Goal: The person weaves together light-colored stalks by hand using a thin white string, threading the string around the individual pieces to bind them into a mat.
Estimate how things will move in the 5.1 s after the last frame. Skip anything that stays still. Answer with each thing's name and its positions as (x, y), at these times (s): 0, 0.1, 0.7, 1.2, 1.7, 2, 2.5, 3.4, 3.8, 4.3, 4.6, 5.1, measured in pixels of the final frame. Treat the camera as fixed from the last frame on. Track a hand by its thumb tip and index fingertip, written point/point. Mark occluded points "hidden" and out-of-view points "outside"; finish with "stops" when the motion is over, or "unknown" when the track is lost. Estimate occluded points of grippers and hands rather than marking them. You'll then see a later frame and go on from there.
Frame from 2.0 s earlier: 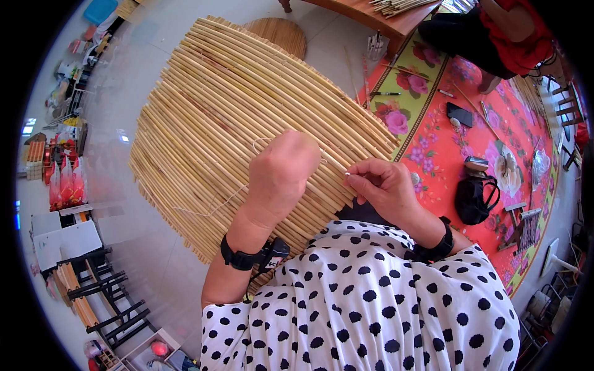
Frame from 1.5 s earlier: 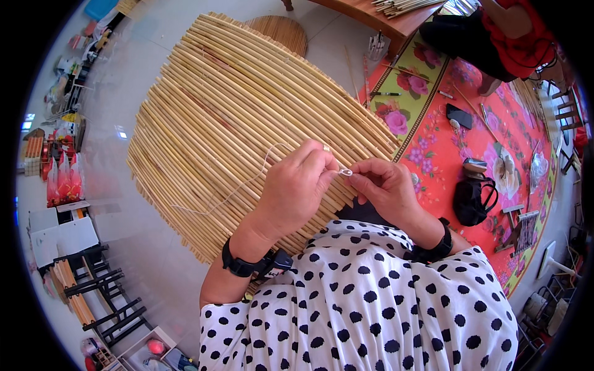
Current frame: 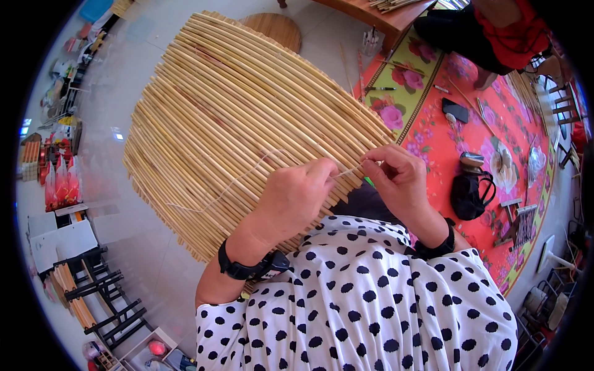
thin white string: (262, 158) (263, 157) (264, 155) (264, 156) (264, 156) (264, 160) (261, 196) (236, 210) (235, 210) (234, 210) stops
left hand: (333, 185)/(332, 174) (330, 186)/(329, 175) (332, 176)/(329, 172) (331, 178)/(330, 175) (326, 182)/(325, 179) (327, 190)/(328, 186) (340, 207)/(346, 203) (329, 194)/(338, 186) (319, 185)/(325, 177) (315, 180)/(322, 172) (316, 181)/(325, 174) (313, 174)/(316, 166)
right hand: (368, 164)/(367, 158) (369, 162)/(370, 158) (356, 176)/(358, 159) (353, 176)/(351, 167) (359, 170)/(359, 164) (359, 172)/(363, 169) (358, 169)/(362, 168) (358, 180)/(346, 171) (359, 176)/(358, 170) (358, 176)/(353, 163) (355, 176)/(353, 169) (364, 175)/(358, 155)

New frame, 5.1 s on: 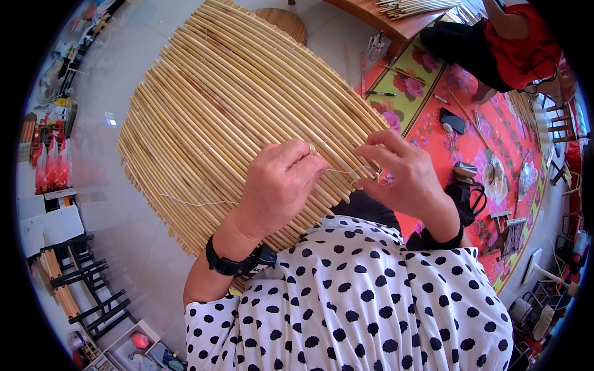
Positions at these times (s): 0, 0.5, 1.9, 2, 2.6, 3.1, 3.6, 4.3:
woven stalk mat: (248, 117) (248, 118) (236, 139) (246, 131) (256, 137) (253, 134) (253, 134) (264, 124)
thin white string: (230, 202) (230, 201) (297, 174) (291, 159) (273, 162) (347, 158) stops
left hand: (317, 172)/(322, 165) (315, 171)/(320, 164) (226, 264)/(226, 266) (203, 259)/(203, 258) (128, 227)/(126, 225) (163, 209)/(151, 187) (203, 201)/(196, 175) (320, 227)/(341, 175)
right hand: (367, 177)/(363, 156) (361, 177)/(364, 175) (386, 182)/(388, 179) (377, 180)/(382, 178) (361, 188)/(370, 186) (401, 167)/(404, 159) (409, 150)/(410, 147) (376, 179)/(364, 186)

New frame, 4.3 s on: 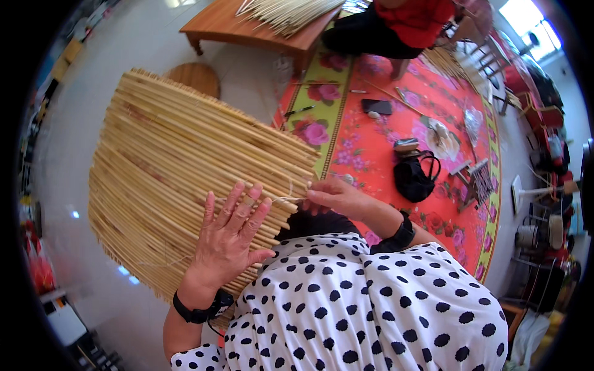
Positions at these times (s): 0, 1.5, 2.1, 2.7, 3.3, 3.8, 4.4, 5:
woven stalk mat: (195, 181) (186, 175) (185, 172) (185, 169) (188, 168) (188, 166) (189, 164) (191, 162)
single thin stalk: hidden (284, 135) (374, 153) (411, 116) (412, 112) (401, 115) (400, 112) (394, 97)
left hand: (271, 253)/(268, 201) (276, 232)/(254, 191) unknown
right hand: (306, 193)/(300, 203) (294, 164)/(297, 164) (378, 192)/(380, 192) (407, 160)/(412, 149) (412, 148)/(414, 143) (413, 152)/(411, 149) (410, 149)/(408, 144) (423, 124)/(419, 122)

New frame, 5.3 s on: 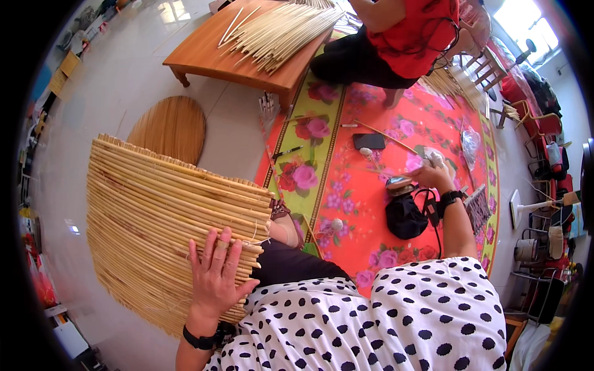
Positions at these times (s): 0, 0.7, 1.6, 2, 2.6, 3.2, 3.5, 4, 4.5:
woven stalk mat: (175, 223) (174, 230) (153, 248) (151, 274) (135, 308) (152, 271) (158, 266) (160, 265) (163, 261)
thin white string: (251, 241) (251, 241) (251, 241) (251, 241) (178, 329) (229, 267) (181, 292) (179, 294) (178, 296)
single thin stalk: (382, 172) (287, 185) (299, 232) stops
green and yellow thread snips: (395, 116) (395, 116) (297, 164) (297, 130) (184, 298) (201, 276) (219, 287) (236, 290) (234, 290)
left hand: (259, 281)/(236, 242) (259, 281)/(235, 243) (261, 285)/(237, 247) (255, 295)/(242, 262) (162, 317)/(180, 300) (195, 293)/(191, 273) (211, 301)/(210, 280) (226, 301)/(228, 292) (230, 300)/(229, 295)
right hand: (412, 176)/(412, 174) (316, 203)/(315, 199) (304, 170)/(306, 171) (288, 154)/(285, 157) (223, 284)/(214, 276) (256, 262)/(242, 257) (251, 265)/(246, 262) (251, 272)/(246, 269) (252, 271)/(246, 269)

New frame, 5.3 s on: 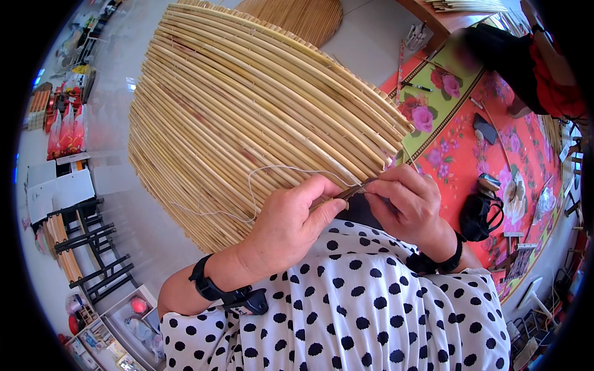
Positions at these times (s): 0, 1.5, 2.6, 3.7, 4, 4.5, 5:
woven stalk mat: (260, 121) (228, 148) (245, 125) (259, 132) (239, 142) (264, 124) (257, 131)
thin white string: (252, 173) (256, 181) (256, 181) (256, 181) (256, 181) (260, 195) (234, 206)
green and yellow thread snips: (348, 192) (114, 261) hidden hidden hidden hidden hidden
left hand: (340, 203)/(340, 200) (106, 246)/(101, 248) (220, 158)/(198, 128) (188, 178)/(171, 154) (166, 212)/(154, 200) (210, 199)/(204, 200) (185, 206)/(185, 208)
right hand: (372, 192)/(373, 185) (420, 131)/(409, 127) (414, 122)/(413, 124) (396, 106)/(388, 97) (421, 111)/(409, 101) (446, 104)/(418, 99) (450, 116)/(422, 122)

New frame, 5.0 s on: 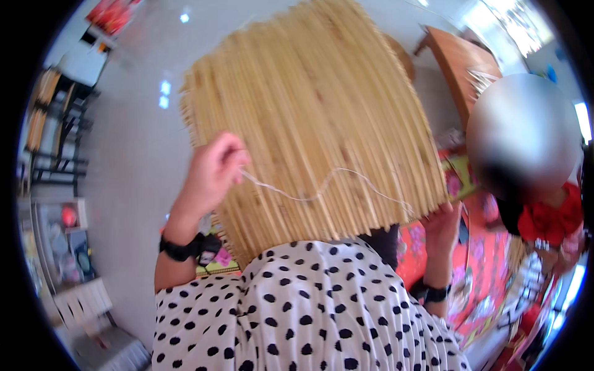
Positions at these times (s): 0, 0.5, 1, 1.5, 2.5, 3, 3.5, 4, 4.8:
woven stalk mat: (311, 134) (317, 130) (344, 82) (416, 25) (293, 74) (307, 76) (305, 74) (312, 70) (314, 69)
thin white string: (325, 184) (376, 183) (296, 116) (191, 80) (170, 103) (198, 95) (186, 84) (265, 106) (256, 109)
left hand: (240, 153)/(240, 154) (202, 114)/(224, 102) unknown
right hand: (458, 206)/(439, 201) (422, 191)/(413, 176) (486, 155)/(479, 142) (528, 122)/(527, 108) (335, 104)/(346, 84) (350, 111)/(356, 107) (360, 106)/(368, 125) (360, 116)/(362, 101) unknown

